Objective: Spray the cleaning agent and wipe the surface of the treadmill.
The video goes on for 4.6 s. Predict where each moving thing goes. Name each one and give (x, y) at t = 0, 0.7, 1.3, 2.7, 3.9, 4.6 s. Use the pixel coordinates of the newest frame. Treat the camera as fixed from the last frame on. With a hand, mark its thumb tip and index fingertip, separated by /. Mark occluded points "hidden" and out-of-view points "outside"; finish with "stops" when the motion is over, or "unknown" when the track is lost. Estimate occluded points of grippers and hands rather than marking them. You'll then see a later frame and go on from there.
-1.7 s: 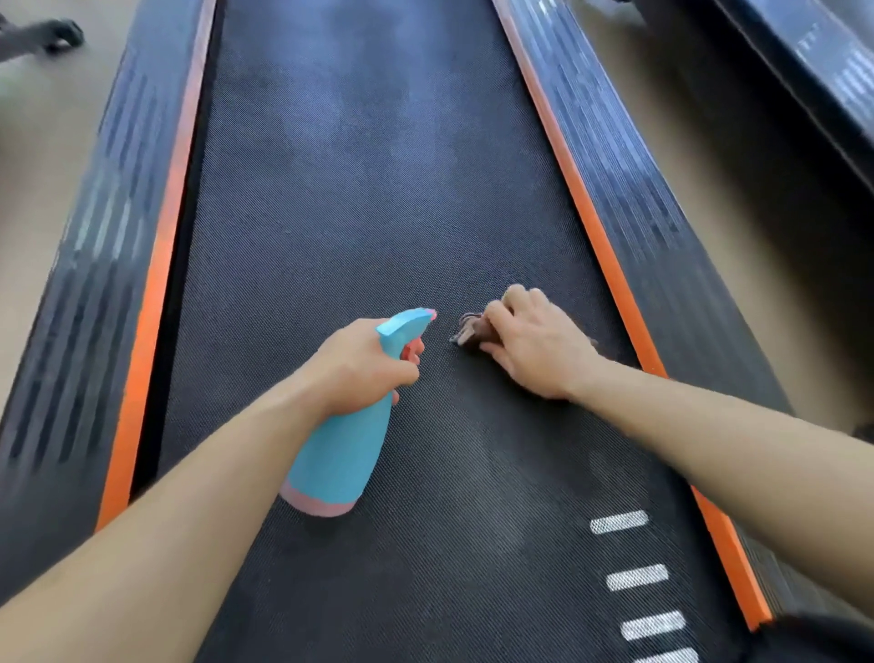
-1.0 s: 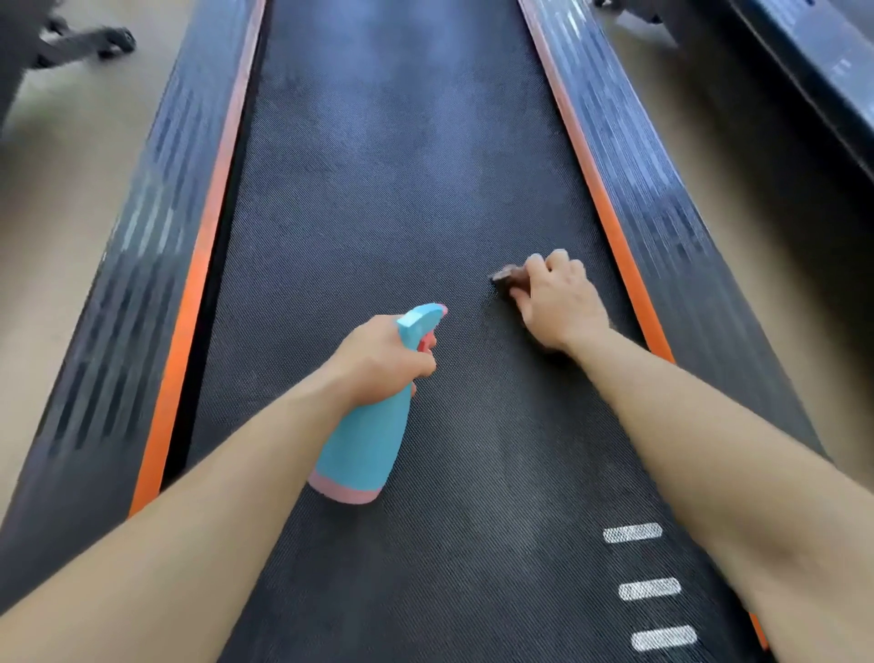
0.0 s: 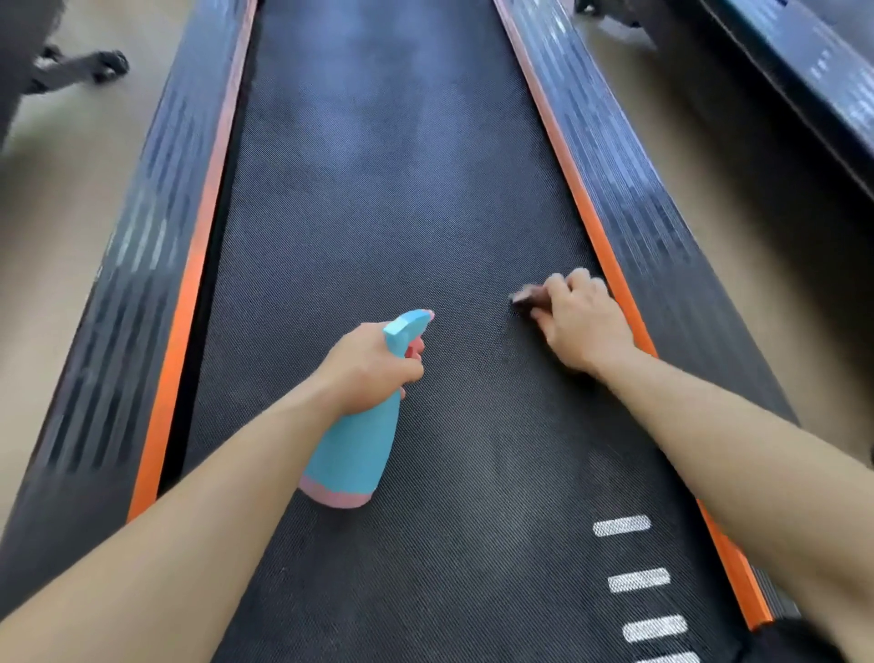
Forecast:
blue spray bottle with pink base: (362, 418) (379, 410) (438, 483) outside outside outside
brown cleaning cloth: (537, 299) (501, 283) (547, 459) (457, 605) (344, 543) (229, 451)
left hand: (416, 372)/(423, 360) (421, 365)/(438, 335) (498, 444)/(519, 405) outside/(363, 588) (177, 621)/(189, 587) (100, 624)/(116, 545)
right hand: (534, 309)/(552, 294) (491, 287)/(509, 270) (539, 470)/(557, 458) (454, 619)/(481, 601) (330, 556)/(357, 528) (227, 467)/(248, 432)

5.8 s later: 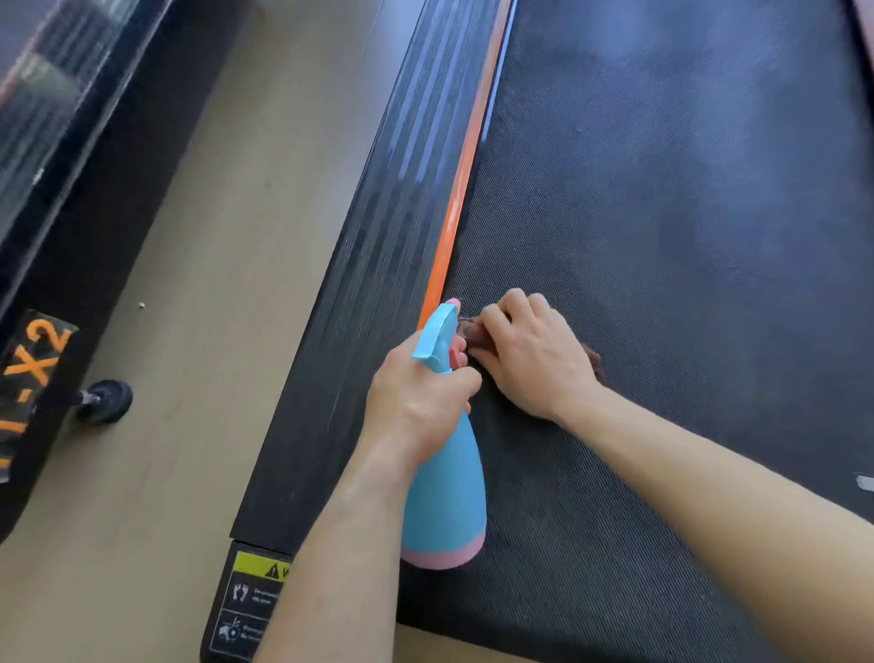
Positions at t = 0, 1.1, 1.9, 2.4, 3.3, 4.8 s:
blue spray bottle with pink base: (444, 454) (416, 441) (425, 442) (423, 446) (467, 472) (527, 508)
brown cleaning cloth: (486, 335) (460, 344) (477, 356) (476, 389) (554, 445) (715, 329)
left hand: (476, 381)/(486, 334) (439, 370)/(450, 332) (451, 373)/(461, 331) (441, 371)/(460, 323) (513, 406)/(544, 348) (569, 447)/(619, 391)
right hand: (475, 346)/(496, 325) (454, 353)/(474, 330) (475, 367)/(496, 347) (468, 403)/(487, 377) (548, 456)/(570, 435) (707, 334)/(736, 326)

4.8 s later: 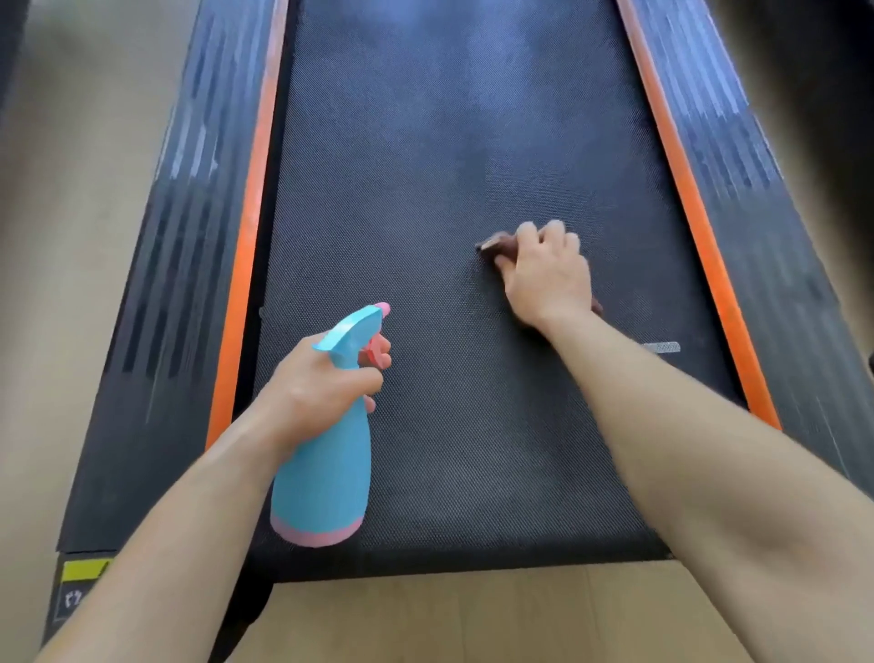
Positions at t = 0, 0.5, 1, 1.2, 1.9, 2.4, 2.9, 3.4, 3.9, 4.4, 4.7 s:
blue spray bottle with pink base: (330, 440) (322, 430) (299, 417) (288, 414) (287, 416) (301, 421) (425, 474) (539, 479) (534, 460) (516, 422) (497, 438)
brown cleaning cloth: (507, 250) (463, 255) (426, 249) (390, 320) (384, 232) (431, 311) (622, 383) (651, 425) (657, 338) (590, 375) (615, 310)
left hand: (368, 378)/(396, 318) (365, 371)/(387, 310) (326, 352)/(345, 301) (315, 349)/(331, 317) (311, 348)/(327, 300) (339, 354)/(355, 294) (486, 422)/(512, 384) (599, 436)/(595, 429) (599, 416)/(598, 391) (577, 379)/(577, 346) (562, 390)/(564, 358)
right hand: (499, 256)/(524, 244) (455, 263)/(481, 248) (422, 258)/(446, 240) (386, 329)/(407, 307) (378, 241)/(399, 225) (430, 324)/(453, 306) (614, 398)/(641, 390) (638, 432)/(671, 438) (659, 338)/(687, 338) (588, 393)/(607, 373) (611, 321)/(636, 308)

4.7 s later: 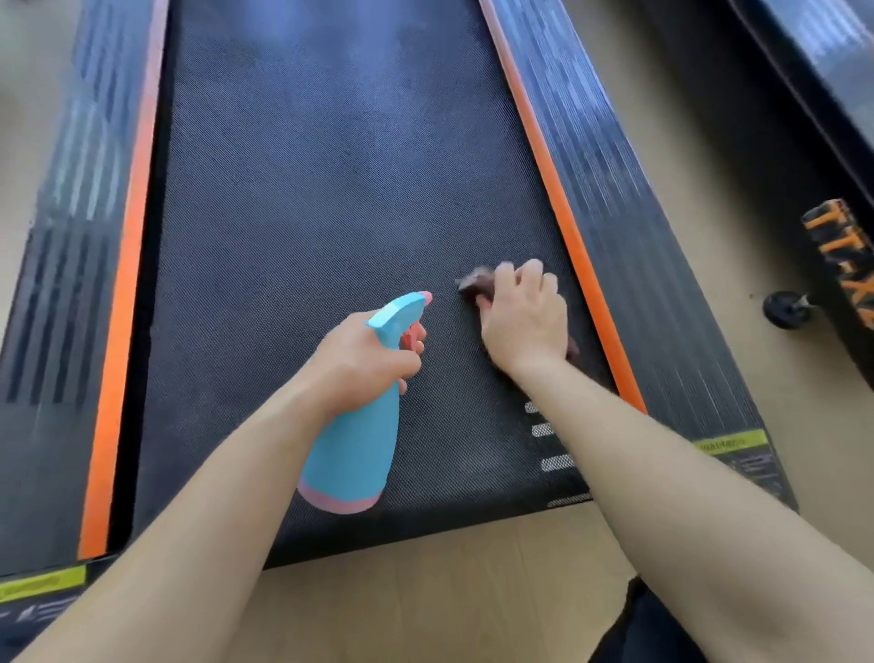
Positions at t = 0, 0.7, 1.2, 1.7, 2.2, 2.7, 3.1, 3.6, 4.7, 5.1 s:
blue spray bottle with pink base: (359, 417) (371, 430) (378, 433) (369, 455) (341, 462) (342, 460) (358, 422) (349, 457) (306, 537) (278, 556)
brown cleaning cloth: (486, 287) (497, 305) (495, 327) (500, 388) (502, 343) (477, 346) (483, 308) (477, 372) (430, 409) (402, 443)
left hand: (410, 364)/(424, 336) (419, 376)/(446, 335) (429, 379)/(444, 357) (421, 400)/(437, 364) (396, 408)/(414, 370) (392, 408)/(409, 378) (411, 369)/(429, 339) (401, 405)/(420, 372) (362, 471)/(381, 442) (324, 493)/(349, 442)
right hand: (483, 297)/(506, 282) (496, 314)/(518, 304) (496, 336)/(517, 321) (490, 400)/(501, 364) (504, 378)/(519, 328) (452, 365)/(477, 309) (464, 319)/(495, 293) (462, 387)/(499, 360) (417, 428)/(444, 383) (390, 469)/(415, 417)

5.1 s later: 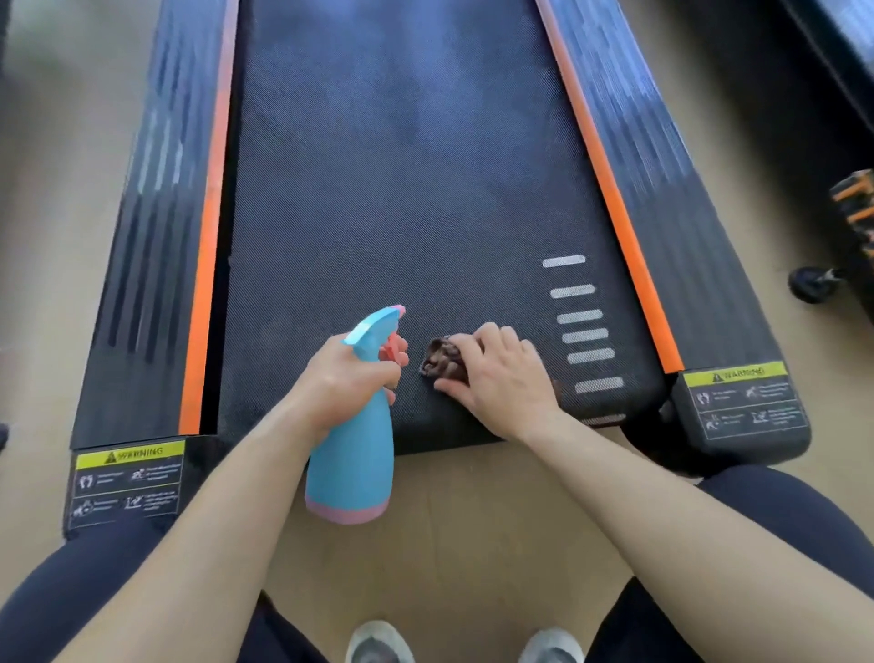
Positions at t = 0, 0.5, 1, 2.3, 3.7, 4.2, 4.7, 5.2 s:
blue spray bottle with pink base: (355, 427) (354, 425) (330, 518) (183, 481) (146, 536) (196, 590) (162, 609) (140, 559)
brown cleaning cloth: (451, 361) (440, 353) (445, 373) (299, 321) (233, 367) (295, 384) (248, 367) (232, 363)
left hand: (394, 378)/(413, 343) (388, 371)/(403, 329) (343, 451)/(347, 384) (201, 410)/(193, 338) (163, 456)/(163, 391) (218, 510)/(221, 474) (176, 529)/(194, 485) (143, 487)/(166, 441)
right hand: (441, 380)/(462, 341) (430, 369)/(454, 335) (434, 391)/(462, 358) (289, 339)/(317, 309) (225, 382)/(249, 349) (292, 403)/(314, 368) (236, 380)/(259, 345) (229, 376)/(249, 347)

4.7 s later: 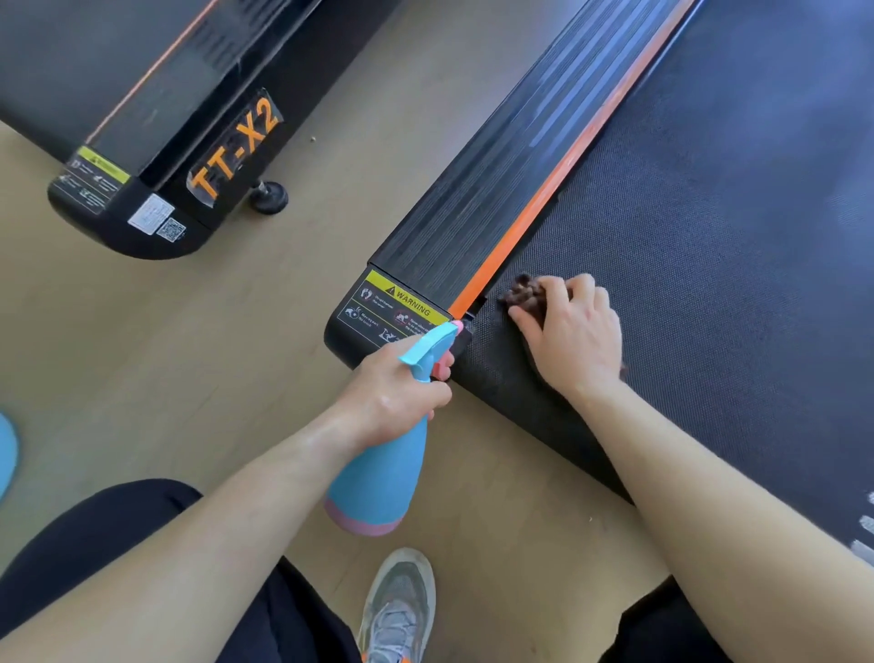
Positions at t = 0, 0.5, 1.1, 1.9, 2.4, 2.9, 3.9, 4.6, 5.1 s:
blue spray bottle with pink base: (388, 442) (404, 394) (410, 382) (430, 369) (513, 358) (671, 434) outside outside (677, 653)
brown cleaning cloth: (530, 299) (513, 284) (514, 293) (552, 352) (585, 360) (751, 475) outside outside outside
left hand: (439, 394)/(454, 366) (449, 346)/(465, 317) (460, 328)/(482, 290) (487, 322)/(503, 305) (577, 328)/(593, 314) (766, 435)/(764, 422) outside outside outside/(764, 650)
right hand: (518, 303)/(548, 287) (505, 293)/(533, 281) (508, 305)/(536, 290) (542, 364)/(570, 342) (578, 371)/(609, 354) (741, 454)/(780, 461) outside outside outside

